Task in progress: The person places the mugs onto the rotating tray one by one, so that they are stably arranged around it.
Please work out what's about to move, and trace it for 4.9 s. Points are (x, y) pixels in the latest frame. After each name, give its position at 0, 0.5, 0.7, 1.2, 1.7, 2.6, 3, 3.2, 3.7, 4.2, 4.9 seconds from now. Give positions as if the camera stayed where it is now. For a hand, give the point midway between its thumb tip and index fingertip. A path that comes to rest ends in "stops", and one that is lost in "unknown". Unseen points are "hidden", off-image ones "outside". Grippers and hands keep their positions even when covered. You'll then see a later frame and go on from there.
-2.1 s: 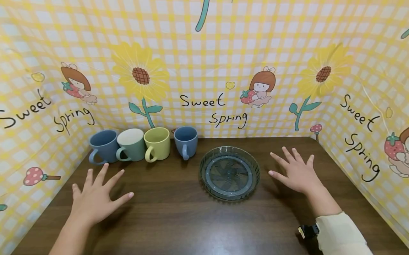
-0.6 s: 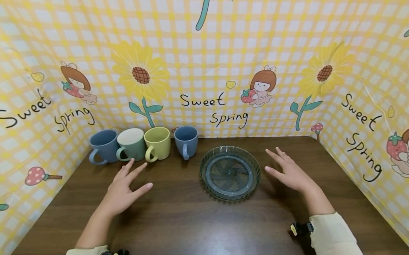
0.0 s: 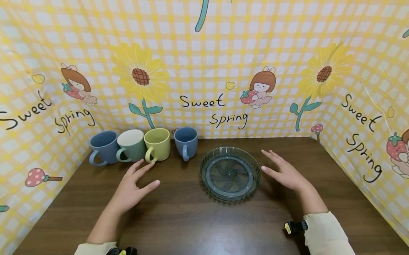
left hand: (151, 172) (156, 169) (158, 169) (163, 165) (168, 162) (175, 158) (179, 156) (181, 155) (182, 157) (172, 155) (174, 154)
right hand: (255, 158) (252, 159) (251, 158) (250, 158) (249, 161) (248, 162) stops

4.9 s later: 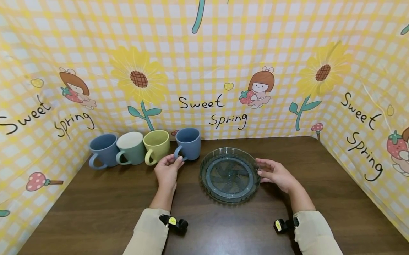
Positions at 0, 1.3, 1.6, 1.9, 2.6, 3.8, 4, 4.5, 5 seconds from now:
blue mug: (188, 143) (196, 142) (199, 142) (202, 141) (211, 144) (225, 146) (227, 146) stops
left hand: (174, 155) (177, 152) (178, 151) (180, 151) (188, 151) (199, 148) (200, 147) (204, 147) (204, 145)

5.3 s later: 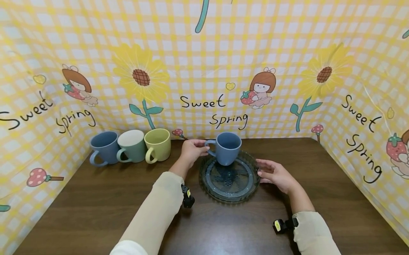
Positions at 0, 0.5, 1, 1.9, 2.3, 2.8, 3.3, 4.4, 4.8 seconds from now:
left hand: (202, 145) (202, 147) (198, 147) (195, 152) (191, 155) (186, 156) (176, 157) (150, 156) (145, 156)

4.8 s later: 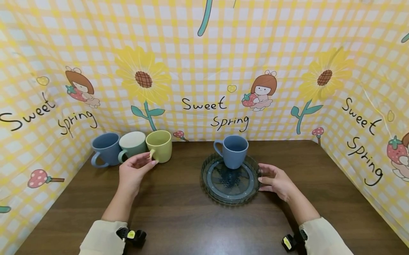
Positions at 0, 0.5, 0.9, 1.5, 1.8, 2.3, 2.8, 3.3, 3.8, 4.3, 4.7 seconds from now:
yellow-green mug: (159, 146) (159, 146) (159, 146) (159, 146) (160, 146) (159, 147) (163, 149) (165, 150) (167, 150) (170, 149) (173, 148)

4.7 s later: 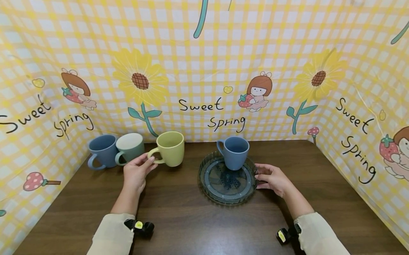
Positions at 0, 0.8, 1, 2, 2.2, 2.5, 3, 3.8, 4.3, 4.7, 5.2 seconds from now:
yellow-green mug: (171, 149) (178, 146) (181, 146) (195, 147) (198, 147) (202, 148) (208, 150) (213, 156) (215, 155) stops
left hand: (147, 155) (154, 152) (156, 151) (170, 151) (172, 152) (176, 152) (183, 154) (191, 161) stops

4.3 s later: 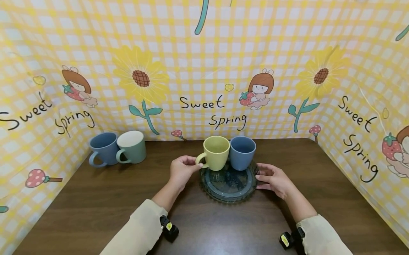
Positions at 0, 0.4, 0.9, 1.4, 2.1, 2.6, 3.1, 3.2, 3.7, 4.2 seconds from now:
left hand: (194, 162) (194, 161) (192, 161) (185, 161) (174, 161) (166, 161) (158, 161) (156, 161) (148, 161) (139, 159)

